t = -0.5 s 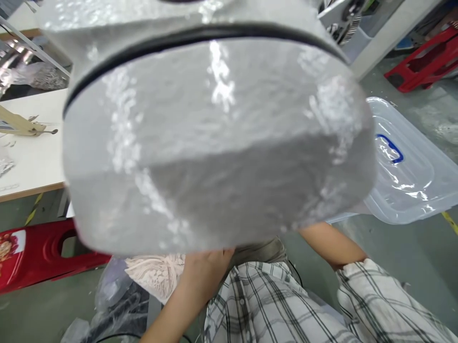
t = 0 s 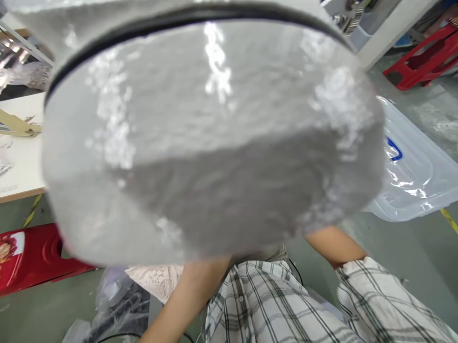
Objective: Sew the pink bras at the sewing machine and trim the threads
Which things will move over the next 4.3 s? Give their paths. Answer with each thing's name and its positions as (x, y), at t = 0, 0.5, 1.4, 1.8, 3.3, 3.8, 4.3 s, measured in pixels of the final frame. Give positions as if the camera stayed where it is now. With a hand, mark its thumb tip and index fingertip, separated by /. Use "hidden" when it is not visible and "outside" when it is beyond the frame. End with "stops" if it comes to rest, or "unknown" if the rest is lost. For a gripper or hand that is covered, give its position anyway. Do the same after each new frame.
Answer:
pink lace bra: hidden (229, 220) (247, 215) (256, 214) (254, 226) (255, 246) (252, 215)
left hand: (228, 235)/(226, 207) (225, 232)/(221, 205) (235, 232)/(230, 203) (254, 249)/(238, 220) (248, 263)/(237, 245) (219, 249)/(219, 239) (236, 230)/(236, 219)

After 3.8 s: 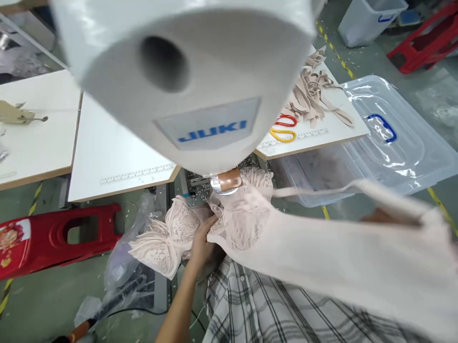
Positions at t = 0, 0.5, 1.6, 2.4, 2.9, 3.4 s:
pink lace bra: (250, 221) (248, 195) (219, 247) (265, 209) (267, 201) (271, 212)
pink bra strap: hidden hidden hidden (264, 91) (259, 95) (283, 81)
left hand: (217, 225)/(217, 216) (233, 209)/(233, 199) (209, 248)/(211, 243) (258, 212)/(252, 226) (266, 212)/(258, 212) (262, 208)/(252, 196)

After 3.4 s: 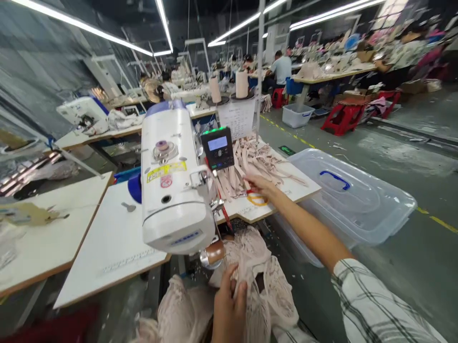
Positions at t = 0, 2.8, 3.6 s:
pink lace bra: (258, 281) (228, 267) (229, 267)
left hand: (247, 277)/(241, 265) (211, 261)/(217, 255) (206, 262)/(213, 257)
right hand: (239, 174)/(243, 180) (211, 228)/(214, 227) (211, 227)/(212, 226)

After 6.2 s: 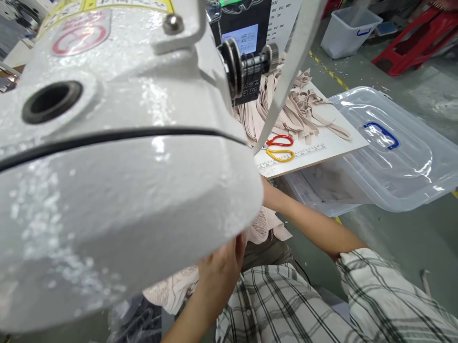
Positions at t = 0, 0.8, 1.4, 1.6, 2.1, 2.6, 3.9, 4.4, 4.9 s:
pink lace bra: (260, 226) (244, 229) (245, 230) (245, 236) (272, 242) (246, 225) (259, 228) (271, 221) (263, 224)
left hand: (239, 232)/(238, 212) (205, 221)/(204, 232) (210, 219)/(206, 223) (217, 219)/(214, 217) (265, 256)/(261, 264) (193, 238)/(191, 237) (237, 263)/(244, 263) (360, 266)/(361, 268) unknown
right hand: (225, 182)/(227, 185) (222, 184)/(224, 183) (226, 183)/(226, 182) (226, 185)/(227, 184) (260, 191)/(268, 191) unknown

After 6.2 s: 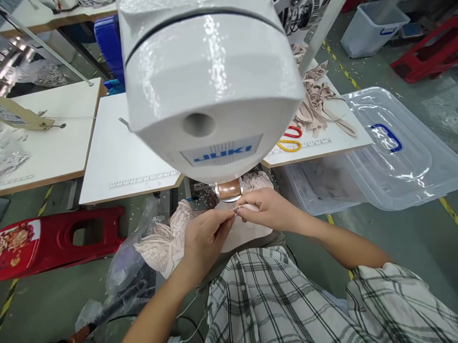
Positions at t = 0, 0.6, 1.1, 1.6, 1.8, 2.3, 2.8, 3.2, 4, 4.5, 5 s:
pink lace bra: (249, 219) (250, 217) (246, 212) (241, 213) (237, 211) (251, 206) (254, 206) (258, 205) (251, 202) (253, 213) (225, 234)
pink bra strap: (247, 207) (248, 211) (239, 186) hidden hidden hidden hidden hidden hidden (240, 202) (190, 213)
left hand: (230, 217)/(235, 216) (234, 213)/(234, 222) (220, 201)/(227, 196) (217, 200)/(226, 191) (211, 197)/(226, 192) (222, 199)/(229, 188) (221, 199)/(229, 185) (219, 201)/(229, 185) (219, 198)/(222, 193) (226, 217)/(232, 222) (179, 230)/(183, 235)
right hand: (238, 210)/(238, 218) (241, 217)/(238, 223) (239, 185)/(240, 195) (233, 190)/(228, 185) (239, 191)/(230, 186) unknown

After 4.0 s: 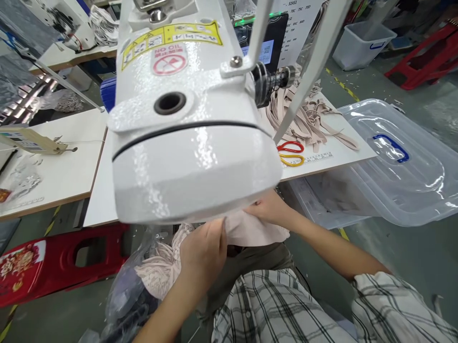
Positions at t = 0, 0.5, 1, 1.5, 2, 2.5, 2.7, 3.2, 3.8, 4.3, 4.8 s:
red and yellow scissors: (288, 154) (288, 154) (288, 154) (288, 154) (288, 154) (284, 155) (287, 168) (255, 244) (258, 251) (251, 248) (279, 189)
pink lace bra: (252, 229) (254, 242) (226, 264) (245, 237) (247, 235) (255, 235) (256, 233) (246, 225) (245, 229) (248, 221) (255, 234)
pink bra strap: hidden (240, 230) (190, 241) (215, 232) hidden hidden hidden hidden hidden hidden hidden
left hand: (218, 225)/(222, 219) (225, 248)/(233, 251) (178, 260)/(182, 265) (212, 235)/(218, 239) (216, 236)/(223, 238) (222, 235)/(223, 245) (224, 233)/(229, 238) (227, 232)/(234, 236) (224, 229)/(226, 238) (225, 230)/(229, 235) (222, 236)/(226, 233)
right hand: (237, 203)/(225, 191) (240, 260)/(248, 264) (187, 242)/(190, 241) (222, 246)/(220, 243) (222, 234)/(218, 233) (288, 161)/(278, 153) (288, 165)/(286, 159) (263, 254)/(256, 238) (265, 257)/(257, 241) (257, 250)/(248, 238) (278, 190)/(277, 182)

